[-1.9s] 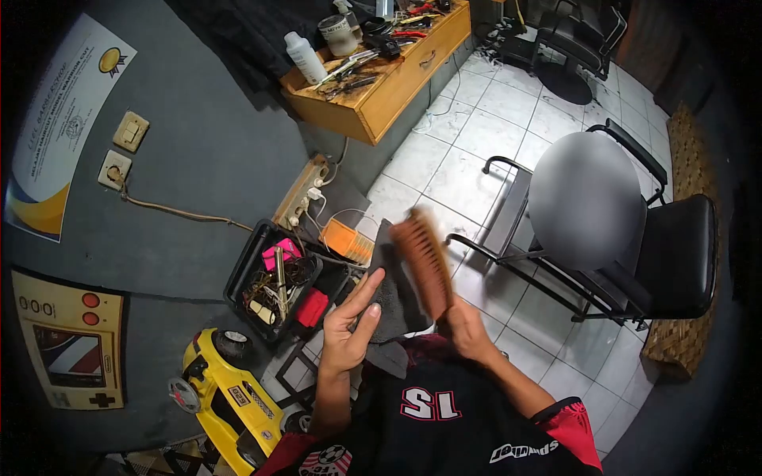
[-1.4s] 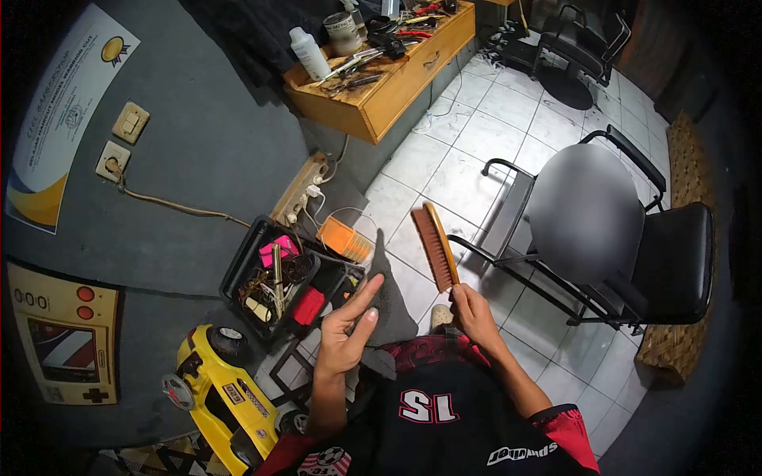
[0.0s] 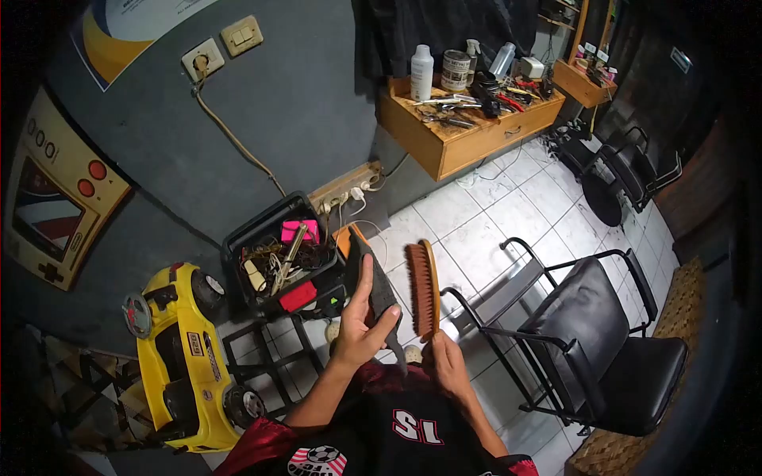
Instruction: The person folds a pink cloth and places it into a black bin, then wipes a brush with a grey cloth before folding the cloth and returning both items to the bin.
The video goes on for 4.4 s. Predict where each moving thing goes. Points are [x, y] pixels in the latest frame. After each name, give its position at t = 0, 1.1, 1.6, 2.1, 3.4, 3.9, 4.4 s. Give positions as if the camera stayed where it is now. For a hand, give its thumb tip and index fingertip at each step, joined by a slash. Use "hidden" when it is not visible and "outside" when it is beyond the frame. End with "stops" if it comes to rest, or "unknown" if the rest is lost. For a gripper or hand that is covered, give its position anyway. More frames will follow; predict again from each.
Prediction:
wooden hand brush: [425, 293] [321, 284] [281, 260] [236, 230] [298, 243] [393, 194] [368, 242]
grey cloth: [379, 297] [232, 258] [193, 217] [182, 211] [289, 274] [299, 216] [316, 258]
left hand: [397, 308]/[369, 259] [229, 259]/[204, 228] [199, 222]/[179, 203] [190, 211]/[171, 208] [270, 283]/[264, 277] [255, 221]/[263, 207] [281, 236]/[291, 230]
right hand: [435, 336]/[424, 349] [343, 315]/[350, 324] [274, 287]/[281, 297] [234, 265]/[241, 274] [314, 278]/[321, 264] [349, 227]/[357, 211] [379, 275]/[377, 257]

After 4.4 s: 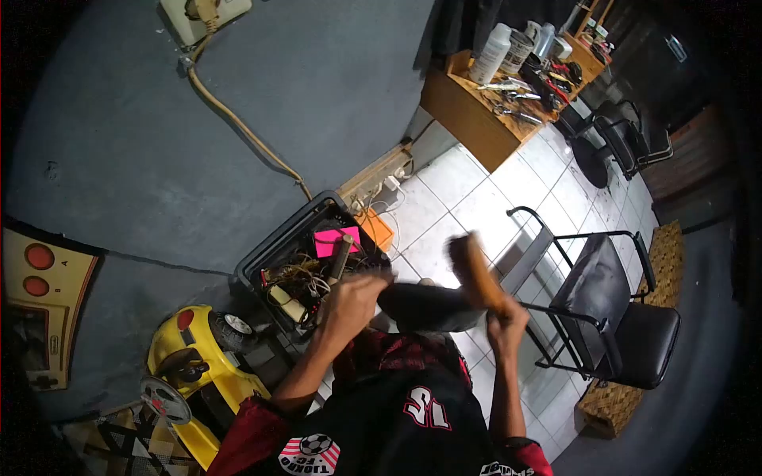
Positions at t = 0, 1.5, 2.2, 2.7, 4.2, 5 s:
wooden hand brush: [475, 274] [452, 266] [474, 278] [488, 285] [529, 318] [557, 284]
grey cloth: [429, 307] [431, 323] [419, 339] [423, 325] [582, 342] [565, 336]
left hand: [376, 287]/[389, 278] [429, 355]/[415, 336] [416, 368]/[409, 359] [411, 307]/[416, 311] [577, 344]/[578, 340] [566, 334]/[564, 325]
right hand: [495, 311]/[492, 293] [457, 325]/[454, 307] [472, 323]/[475, 319] [490, 326]/[472, 333] [541, 328]/[543, 334] [564, 318]/[553, 328]

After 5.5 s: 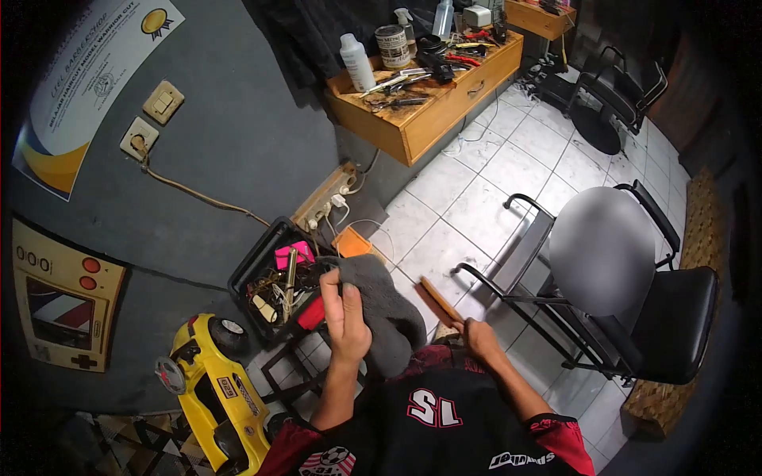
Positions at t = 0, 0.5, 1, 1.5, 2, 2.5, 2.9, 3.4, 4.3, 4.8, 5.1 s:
wooden hand brush: [441, 305] [405, 295] [439, 256] [442, 283] [413, 289] [404, 289] [438, 296] [397, 287] [422, 286] [410, 287] [433, 273]
grey cloth: [383, 309] [393, 321] [395, 305] [403, 307] [388, 310] [381, 244] [356, 286] [362, 307] [378, 303] [386, 291] [378, 286]
left hand: [347, 284]/[351, 271] [376, 291]/[383, 280] [406, 301]/[392, 260] [391, 295]/[366, 253] [382, 283]/[342, 245] [389, 274]/[356, 242] [352, 267]/[305, 244] [346, 294]/[304, 255] [380, 303]/[342, 255] [384, 289]/[352, 241] [388, 289]/[342, 239]
right hand: [456, 321]/[466, 329] [432, 329]/[432, 335] [459, 308]/[454, 315] [457, 307]/[463, 312] [432, 319]/[439, 318] [436, 331]/[427, 330] [454, 318]/[462, 327] [423, 306]/[427, 319] [444, 304]/[448, 317] [433, 312]/[436, 320] [451, 308]/[450, 322]

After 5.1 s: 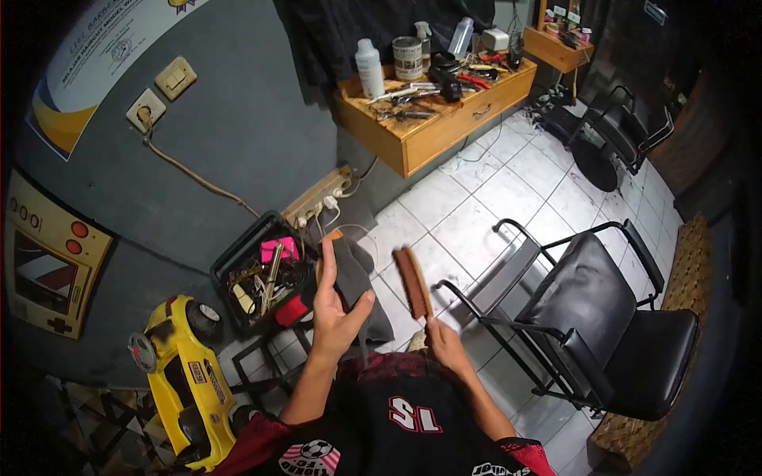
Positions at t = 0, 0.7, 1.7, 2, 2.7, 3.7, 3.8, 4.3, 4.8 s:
wooden hand brush: [414, 286] [409, 270] [334, 308] [318, 241] [307, 252] [383, 313] [366, 299] [374, 355] [385, 292]
grey cloth: [360, 292] [330, 274] [230, 264] [247, 287] [302, 303] [284, 270] [314, 275] [286, 283] [313, 322]
left hand: [369, 295]/[331, 241] [323, 272]/[276, 257] [239, 265]/[194, 261] [256, 294]/[219, 281] [284, 310]/[277, 306] [248, 289]/[251, 276] [287, 322]/[297, 315] [244, 278]/[245, 266] [275, 301]/[280, 298]
right hand: [429, 322]/[426, 336] [413, 322]/[413, 333] [343, 319]/[353, 323] [304, 314]/[322, 298] [331, 280]/[333, 277] [353, 293]/[346, 275] [370, 327]/[365, 320] [338, 304]/[342, 288] [365, 336]/[368, 332]

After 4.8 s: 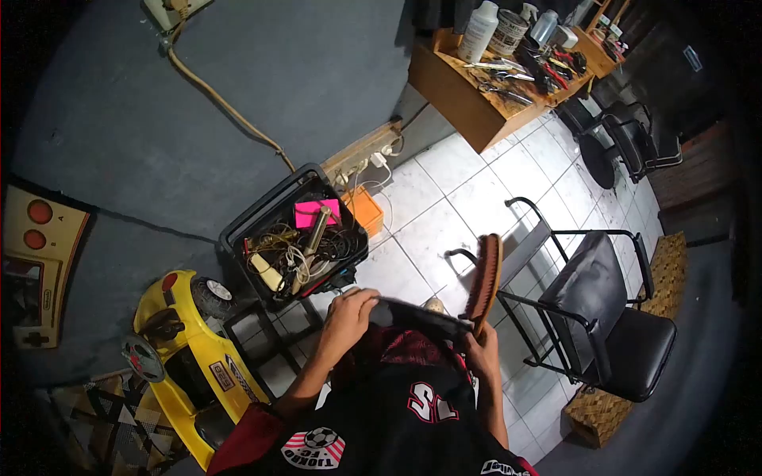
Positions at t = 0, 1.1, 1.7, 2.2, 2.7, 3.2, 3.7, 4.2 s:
wooden hand brush: [485, 283] [486, 268] [520, 268] [500, 333] [509, 338] [518, 355] [499, 378] [491, 358]
grey cloth: [414, 319] [483, 299] [466, 301] [473, 289] [466, 304] [472, 314] [446, 353] [452, 327]
left hand: [374, 299]/[376, 294] [459, 309]/[467, 298] [453, 306]/[455, 288] [456, 302]/[455, 289] [432, 282]/[439, 276] [435, 318]/[445, 303] [391, 376]/[427, 361] [422, 341]/[429, 331]
right hand: [464, 329]/[464, 324] [470, 320]/[477, 313] [512, 315]/[511, 297] [505, 322]/[510, 313] [487, 330]/[495, 322] [503, 360]/[503, 340] [486, 402]/[476, 384] [473, 345]/[478, 344]

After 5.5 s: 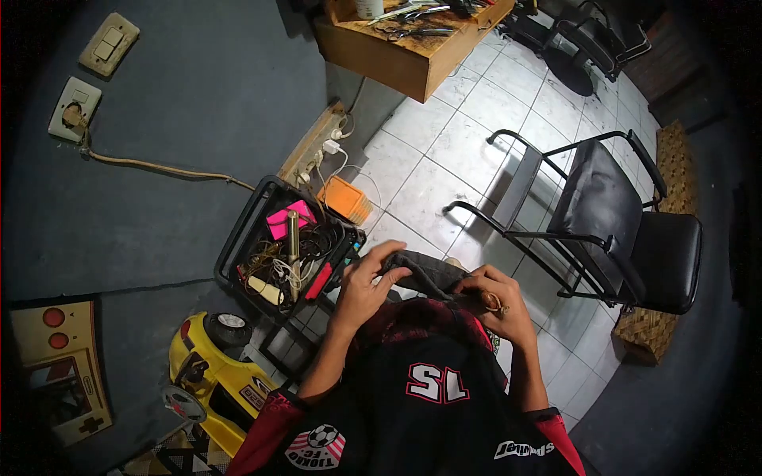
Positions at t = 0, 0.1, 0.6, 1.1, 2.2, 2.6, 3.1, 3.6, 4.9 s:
wooden hand brush: [489, 305] [491, 306] [489, 291] [528, 280] [502, 357] [498, 327] [490, 295] [480, 307] [560, 257]
grey cloth: [426, 274] [429, 277] [433, 276] [455, 213] [434, 339] [429, 315] [435, 285] [432, 299] [507, 270]
left hand: [405, 269]/[398, 247] [404, 272]/[405, 253] [387, 259]/[392, 249] [410, 275]/[418, 260] [391, 383]/[420, 348] [392, 364]/[404, 329] [400, 300]/[392, 302] [407, 309]/[391, 305] [474, 257]/[460, 245]
right hand: [471, 306]/[464, 291] [470, 308]/[466, 291] [474, 285]/[475, 273] [503, 277]/[503, 261] [489, 388]/[462, 351] [475, 333]/[488, 328] [473, 289]/[478, 277] [473, 307]/[473, 292] [538, 255]/[535, 246]

